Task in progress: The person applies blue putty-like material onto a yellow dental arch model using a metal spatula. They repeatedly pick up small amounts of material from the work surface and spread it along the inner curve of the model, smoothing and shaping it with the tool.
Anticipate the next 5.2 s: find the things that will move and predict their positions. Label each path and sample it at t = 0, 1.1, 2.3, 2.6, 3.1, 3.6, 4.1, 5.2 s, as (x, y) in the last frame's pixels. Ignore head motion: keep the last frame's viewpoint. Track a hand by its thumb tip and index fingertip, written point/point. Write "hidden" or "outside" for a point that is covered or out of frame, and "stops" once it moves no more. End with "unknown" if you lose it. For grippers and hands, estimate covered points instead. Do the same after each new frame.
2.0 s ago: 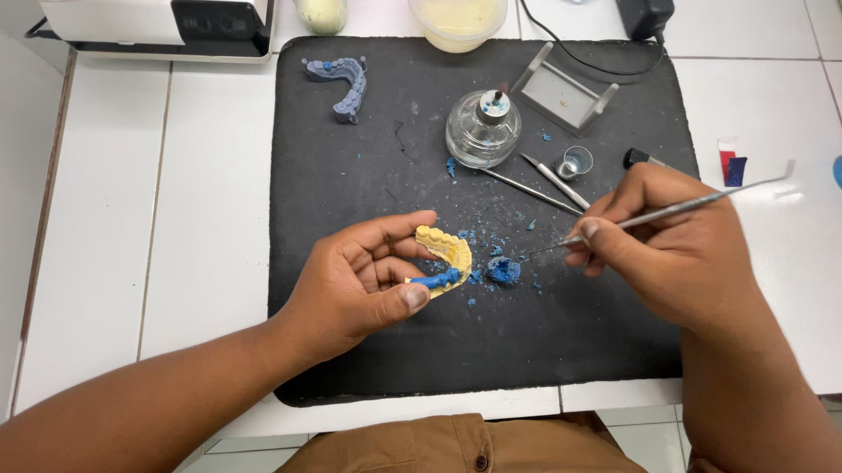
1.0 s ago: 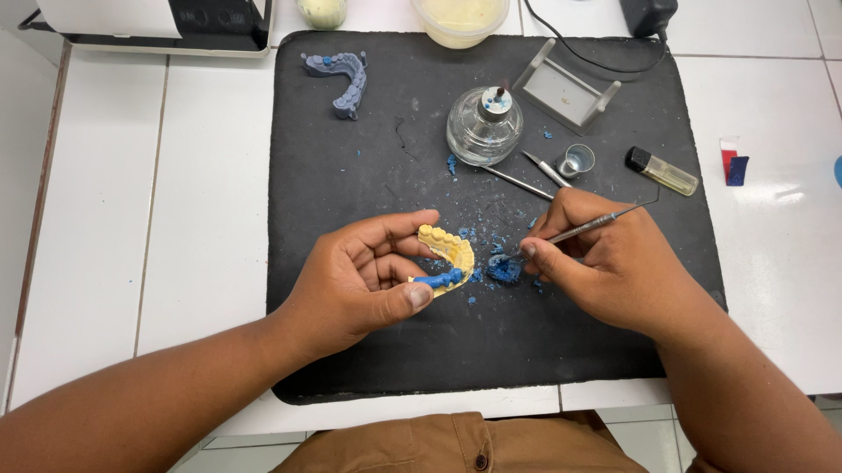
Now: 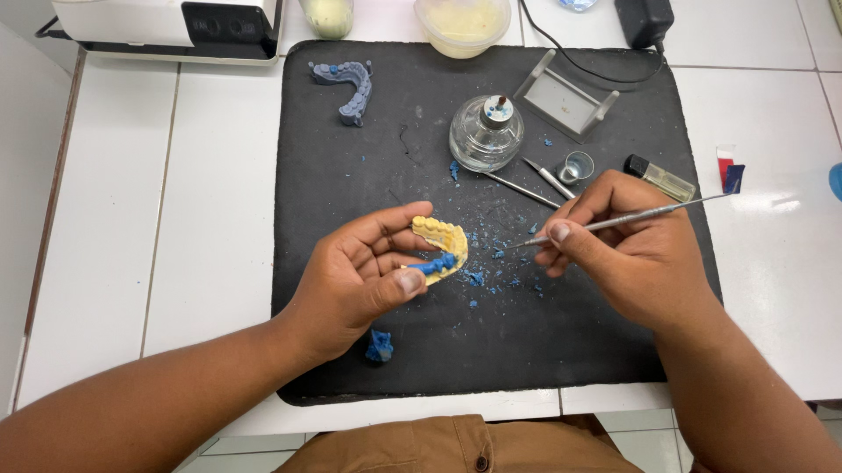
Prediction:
yellow dental arch model with blue wax: (446, 247) (439, 240) (440, 243) (436, 243) (448, 262) (447, 265) stops
double-ended metal wax spatula: (621, 221) (590, 142) (598, 145) (606, 166) (595, 272) (593, 283) (596, 288) (605, 287)
left hand: (415, 270)/(423, 212) (414, 263)/(416, 204) (412, 260)/(418, 208) (406, 258)/(417, 208) (416, 278)/(434, 226) (421, 291)/(435, 229) (423, 295)/(438, 230) (427, 304)/(439, 232)
right hand: (559, 221)/(570, 231) (555, 129)/(548, 102) (565, 129)/(552, 116) (576, 153)/(558, 139) (541, 274)/(547, 268) (530, 286)/(539, 278) (529, 292)/(539, 283) (542, 289)/(550, 283)

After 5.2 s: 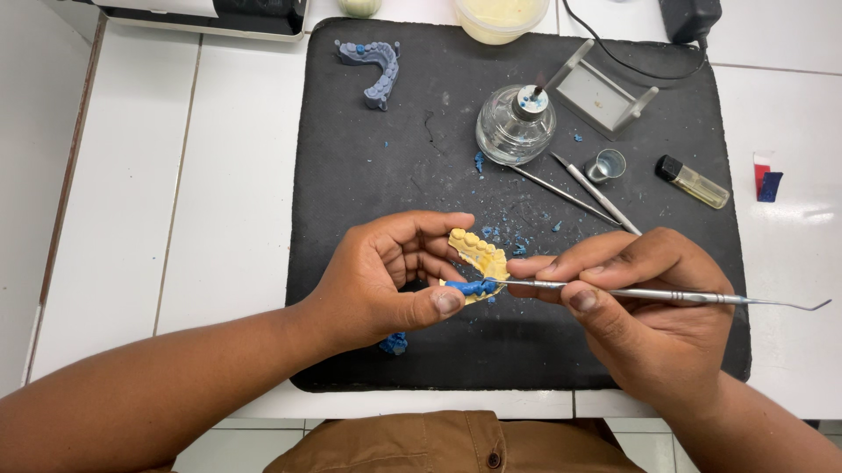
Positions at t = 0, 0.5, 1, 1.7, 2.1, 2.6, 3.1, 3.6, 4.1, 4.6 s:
yellow dental arch model with blue wax: (482, 265) (482, 266) (421, 166) (412, 143) (454, 202) (453, 206) (456, 209) stops
double-ended metal wax spatula: (653, 294) (671, 309) (463, 390) (583, 279) (680, 248) (644, 247) (623, 255) (618, 258) (609, 269) (632, 260)
lump of blue wax: (393, 343) (393, 343) (393, 343) (549, 274) (572, 246) stops
left hand: (457, 300)/(468, 225) (458, 329)/(465, 216) (417, 216)/(383, 122) (403, 185)/(379, 103) (436, 238)/(426, 158) (439, 240)/(428, 160) (442, 244)/(432, 163) stops
right hand: (582, 291)/(591, 285) (626, 304)/(644, 291) (446, 425)/(422, 401) (558, 301)/(568, 284) (639, 233)/(623, 218) (592, 268)/(594, 263) (575, 279)/(576, 276) (573, 280)/(574, 275) (569, 286)/(567, 281) (579, 279)/(582, 270)

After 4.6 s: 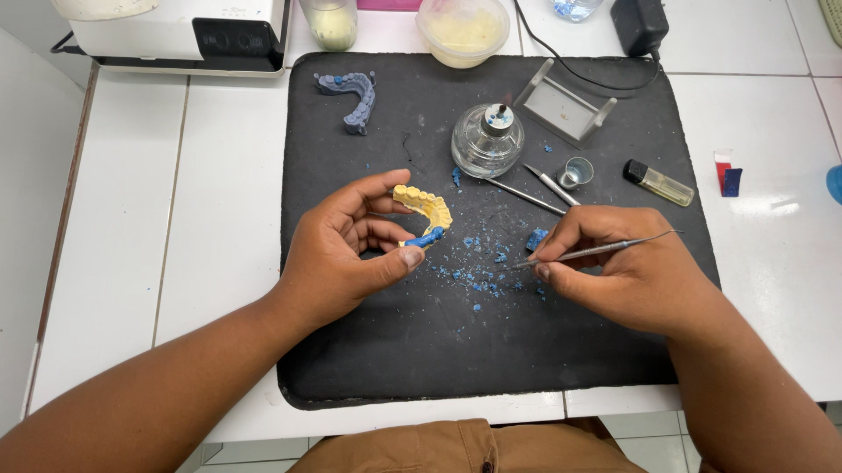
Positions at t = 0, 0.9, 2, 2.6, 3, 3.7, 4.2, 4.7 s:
double-ended metal wax spatula: (592, 251) (604, 137) (603, 138) (596, 142) (595, 143) (597, 144) (593, 144) (688, 161)
right hand: (546, 273)/(548, 264) (579, 125)/(572, 115) (580, 123)/(571, 117) (569, 131)/(561, 123) (574, 132)/(558, 118) (578, 133)/(560, 120) (573, 138)/(557, 123) (630, 155)/(641, 150)

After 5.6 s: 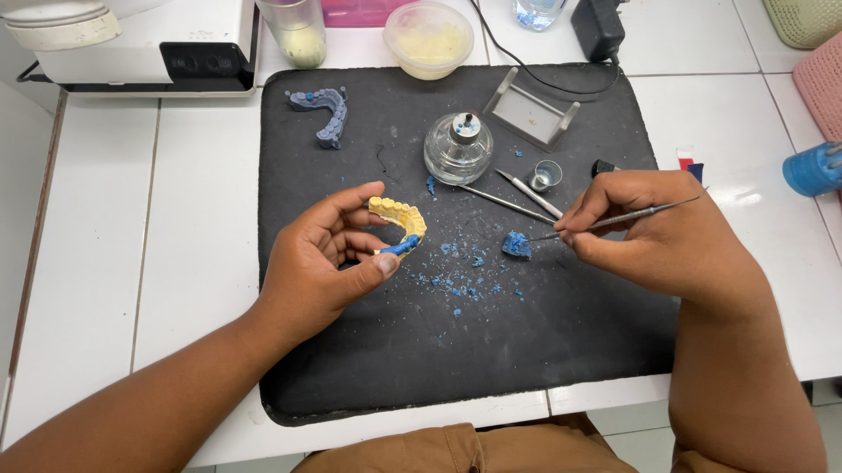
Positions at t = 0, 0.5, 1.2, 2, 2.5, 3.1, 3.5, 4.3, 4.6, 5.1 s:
yellow dental arch model with blue wax: (404, 226) (405, 227) (404, 229) (409, 233) (410, 239) (425, 258) (427, 271) (432, 276) stops
double-ended metal wax spatula: (618, 218) (616, 226) (642, 196) (544, 144) (541, 146) (565, 252) (579, 295) (583, 301) stops
left hand: (392, 259)/(380, 189) (394, 259)/(382, 189) (393, 260)/(382, 191) (393, 271)/(383, 196) (396, 282)/(386, 197) (398, 282)/(409, 228) (405, 291)/(416, 244) (411, 305)/(420, 245) (415, 305)/(420, 246) (416, 309)/(420, 248)
right hand: (576, 239)/(578, 235) (576, 246)/(579, 237) (585, 205)/(598, 199) (513, 139)/(520, 130) (512, 142)/(519, 132) (521, 256)/(550, 243) (518, 296)/(548, 284) (519, 301)/(542, 293) stops

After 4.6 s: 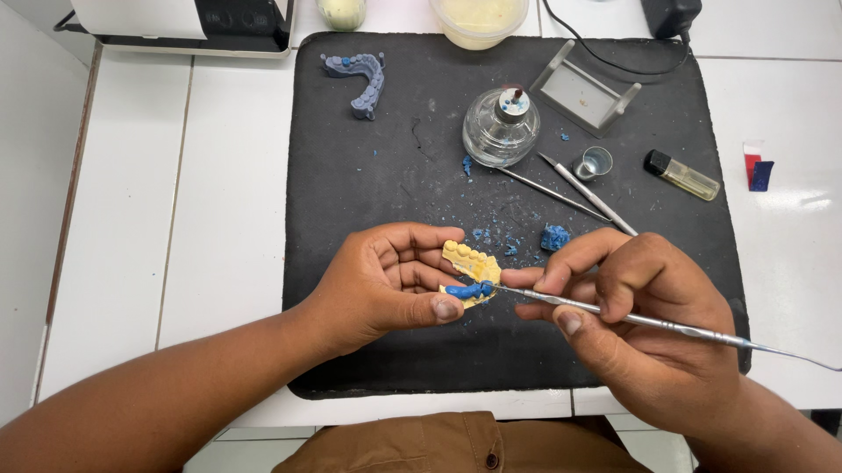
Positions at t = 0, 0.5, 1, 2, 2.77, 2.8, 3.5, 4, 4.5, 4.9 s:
yellow dental arch model with blue wax: (475, 273) (476, 275) (475, 274) (475, 277) (474, 266) (474, 265) (470, 248) (466, 245) stops
double-ended metal wax spatula: (651, 322) (652, 324) (645, 333) (644, 334) (669, 172) (663, 163) (613, 144) (612, 147) (618, 146) (697, 198)
left hand: (456, 305)/(460, 238) (457, 309)/(461, 240) (457, 306)/(461, 240) (456, 310)/(461, 243) (452, 299)/(457, 225) (452, 298)/(456, 224) (452, 296)/(447, 201) (449, 293)/(443, 198) stops
right hand: (572, 311)/(604, 310) (569, 314)/(604, 310) (557, 323)/(593, 320) (560, 325)/(594, 318) (617, 156)/(656, 150) (613, 145)/(651, 140) (571, 126)/(601, 121) (568, 128)/(599, 122) (572, 129)/(601, 124) (630, 223)/(654, 215)

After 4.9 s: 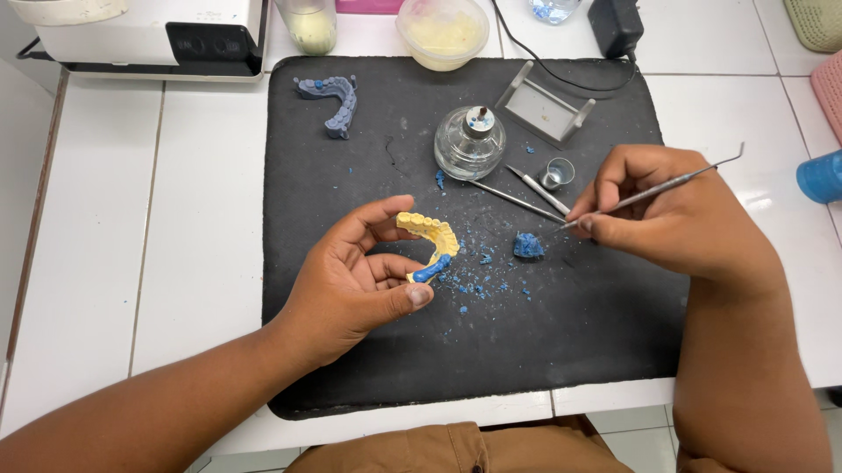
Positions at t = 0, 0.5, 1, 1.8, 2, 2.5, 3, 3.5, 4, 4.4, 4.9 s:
yellow dental arch model with blue wax: (435, 247) (438, 246) (437, 246) (441, 253) (441, 252) (438, 257) (440, 278) (443, 283) stops
double-ended metal wax spatula: (647, 193) (635, 196) (656, 194) (586, 132) (589, 133) (597, 227) (602, 307) (605, 321) stops
left hand: (424, 290)/(413, 201) (425, 288)/(414, 202) (422, 289)/(412, 203) (420, 279)/(418, 217) (416, 275)/(417, 216) (402, 270)/(426, 223) (401, 294)/(443, 237) (405, 303)/(445, 241) stops
right hand: (591, 220)/(611, 210) (584, 222)/(604, 216) (600, 215)/(623, 207) (547, 119)/(558, 111) (548, 119)/(561, 112) (577, 221)/(587, 219) (544, 303)/(575, 290) (543, 313)/(569, 303) (541, 313)/(567, 303) (544, 315)/(570, 305) (546, 318)/(575, 305)

